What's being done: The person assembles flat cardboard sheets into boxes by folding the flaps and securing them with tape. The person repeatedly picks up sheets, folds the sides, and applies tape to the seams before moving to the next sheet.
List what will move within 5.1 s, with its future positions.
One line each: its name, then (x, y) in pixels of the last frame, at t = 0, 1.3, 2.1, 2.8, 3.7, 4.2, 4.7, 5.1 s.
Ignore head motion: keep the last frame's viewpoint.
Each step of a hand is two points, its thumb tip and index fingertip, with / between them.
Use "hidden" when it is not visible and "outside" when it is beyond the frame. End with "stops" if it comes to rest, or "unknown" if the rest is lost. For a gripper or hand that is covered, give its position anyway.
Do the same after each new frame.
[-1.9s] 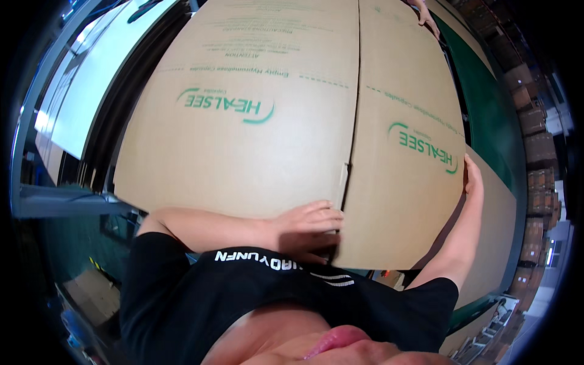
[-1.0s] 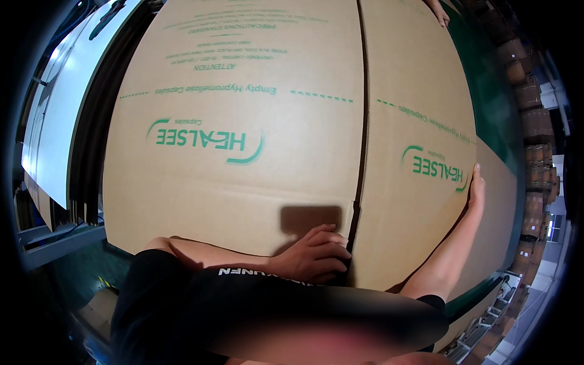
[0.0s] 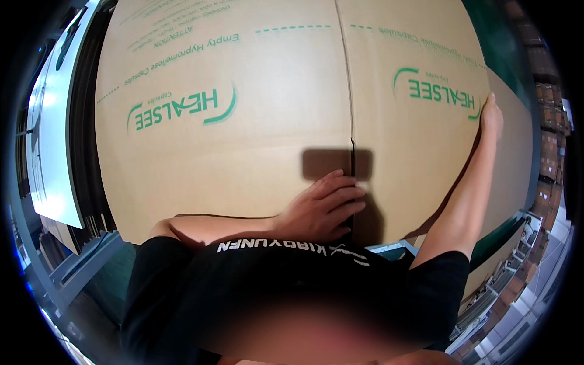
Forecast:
printed brown cardboard box blank: (283, 82) (387, 63) (387, 63) (387, 63) hidden hidden hidden hidden
printed brown cardboard box blank: (513, 146) (499, 165) (503, 172) (496, 184) (408, 156) (388, 116) (400, 98) (324, 87)
left hand: (343, 231)/(360, 207) (306, 230)/(311, 201) (445, 187)/(441, 173) (507, 211)/(502, 194) (305, 311)/(302, 303) (362, 271)/(379, 256) (326, 233)/(343, 214) (348, 233)/(353, 224)
right hand: (490, 93)/(488, 105) (457, 233)/(459, 226) (500, 232)/(505, 231) (481, 232)/(481, 223) (376, 274)/(348, 279) (466, 200)/(455, 188) (548, 190)/(550, 181) (419, 216)/(406, 210)

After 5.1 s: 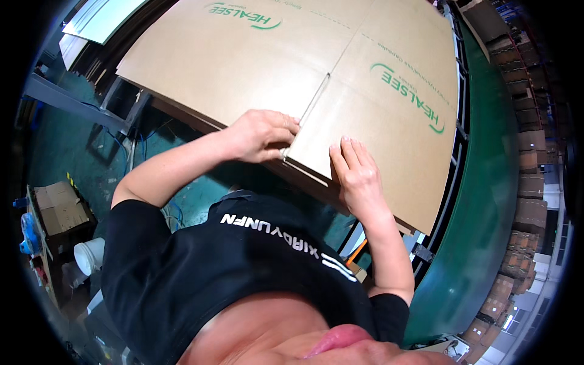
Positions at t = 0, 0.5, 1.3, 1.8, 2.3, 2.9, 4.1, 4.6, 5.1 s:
printed brown cardboard box blank: (319, 64) (301, 66) (287, 55) (267, 11) (267, 11) hidden hidden hidden hidden
left hand: (279, 152)/(288, 141) (282, 155)/(302, 125) (284, 162)/(300, 133) (183, 156)/(178, 140) unknown
right hand: (351, 172)/(340, 146) (324, 164)/(320, 135) (320, 72)/(334, 52) (374, 48)/(377, 46) (139, 61)/(147, 51) (98, 170)/(102, 167) (80, 303)/(81, 301) (92, 346)/(92, 345) unknown

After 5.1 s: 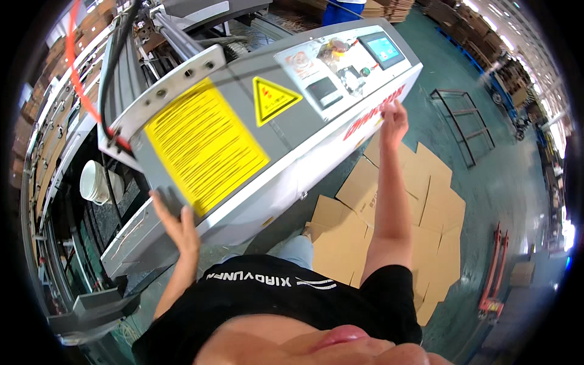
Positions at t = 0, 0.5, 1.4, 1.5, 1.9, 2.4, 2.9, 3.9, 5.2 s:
thin cardboard strip: (128, 235) (128, 235) (128, 235) (128, 235) (128, 235) (139, 225) (94, 275) (83, 216) (91, 107)
left hand: (183, 209)/(155, 193) (161, 227)/(143, 224) (190, 208)/(165, 203) (194, 214)/(170, 203) (148, 303)/(142, 294) (127, 307)/(123, 299) (86, 279)/(89, 278) (82, 237)/(82, 236) (84, 101)/(85, 102)
right hand: (389, 109)/(392, 101) (395, 53)/(395, 50) (321, 216)/(322, 215) (281, 247)/(279, 243) (147, 238)/(142, 232) (150, 222)/(149, 221) (93, 281)/(93, 279) (85, 241)/(86, 242) (100, 113)/(101, 109)

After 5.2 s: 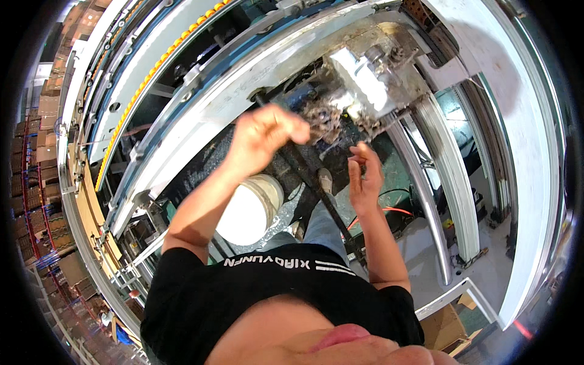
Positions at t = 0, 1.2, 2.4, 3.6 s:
thin cardboard strip: (278, 114) (341, 21) (277, 33) (351, 201)
left hand: (295, 127)/(298, 130) (377, 49)/(373, 45) (311, 44)/(304, 43) (258, 259)/(258, 252)
right hand: (355, 159)/(357, 148) (349, 169)/(347, 163) (352, 173)/(352, 165) (327, 265)/(324, 265)

